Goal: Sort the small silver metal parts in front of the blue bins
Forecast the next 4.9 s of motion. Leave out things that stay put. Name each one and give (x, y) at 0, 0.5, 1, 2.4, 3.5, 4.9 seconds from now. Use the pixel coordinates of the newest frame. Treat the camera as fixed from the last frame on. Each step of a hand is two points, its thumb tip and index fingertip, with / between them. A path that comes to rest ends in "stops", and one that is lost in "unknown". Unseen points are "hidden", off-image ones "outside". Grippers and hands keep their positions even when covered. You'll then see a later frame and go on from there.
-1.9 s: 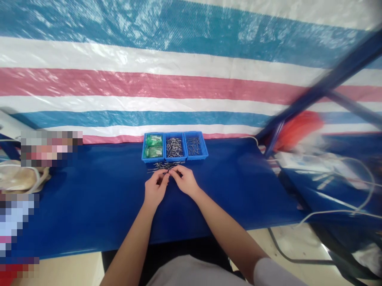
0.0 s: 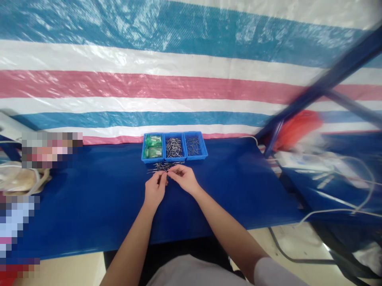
small bunch of silver metal pins: (178, 172) (189, 164) (192, 156) hidden hidden hidden
right hand: (168, 172)/(169, 171) (182, 160)/(183, 158) (193, 155)/(192, 151) (175, 174)/(165, 174) (176, 175)/(166, 171) (172, 172)/(166, 167)

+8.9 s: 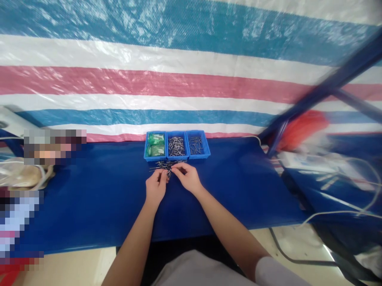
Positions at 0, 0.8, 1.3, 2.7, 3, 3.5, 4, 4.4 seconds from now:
left hand: (166, 172)/(167, 173) (166, 172)/(167, 171) (166, 172)/(168, 174) (166, 172)/(168, 176) (169, 173)/(167, 169) (165, 172)/(168, 180) (168, 173)/(167, 170) (165, 173)/(168, 179)

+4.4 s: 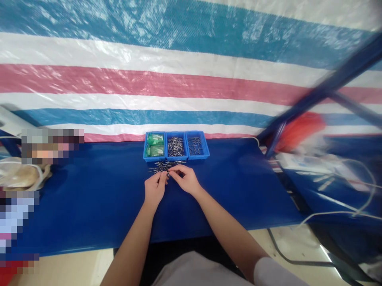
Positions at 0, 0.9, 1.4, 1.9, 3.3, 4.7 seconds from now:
left hand: (165, 173)/(168, 179) (168, 173)/(168, 170) (165, 173)/(167, 175) (163, 171)/(166, 176) stops
right hand: (170, 172)/(168, 171) (170, 171)/(171, 170) (170, 171)/(170, 171) (174, 167)/(174, 167) (197, 143)/(192, 143) (190, 148)/(189, 146)

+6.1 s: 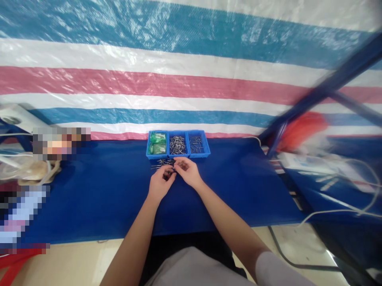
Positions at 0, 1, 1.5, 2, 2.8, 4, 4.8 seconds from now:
small bunch of silver metal pins: (168, 173) (160, 174) (160, 175) (159, 175) (160, 173) hidden hidden
left hand: (174, 174)/(172, 167) (165, 169)/(165, 165) stops
right hand: (175, 166)/(173, 160) (172, 168)/(171, 166) (172, 168)/(172, 166) (171, 169)/(171, 167) (170, 171)/(169, 170) stops

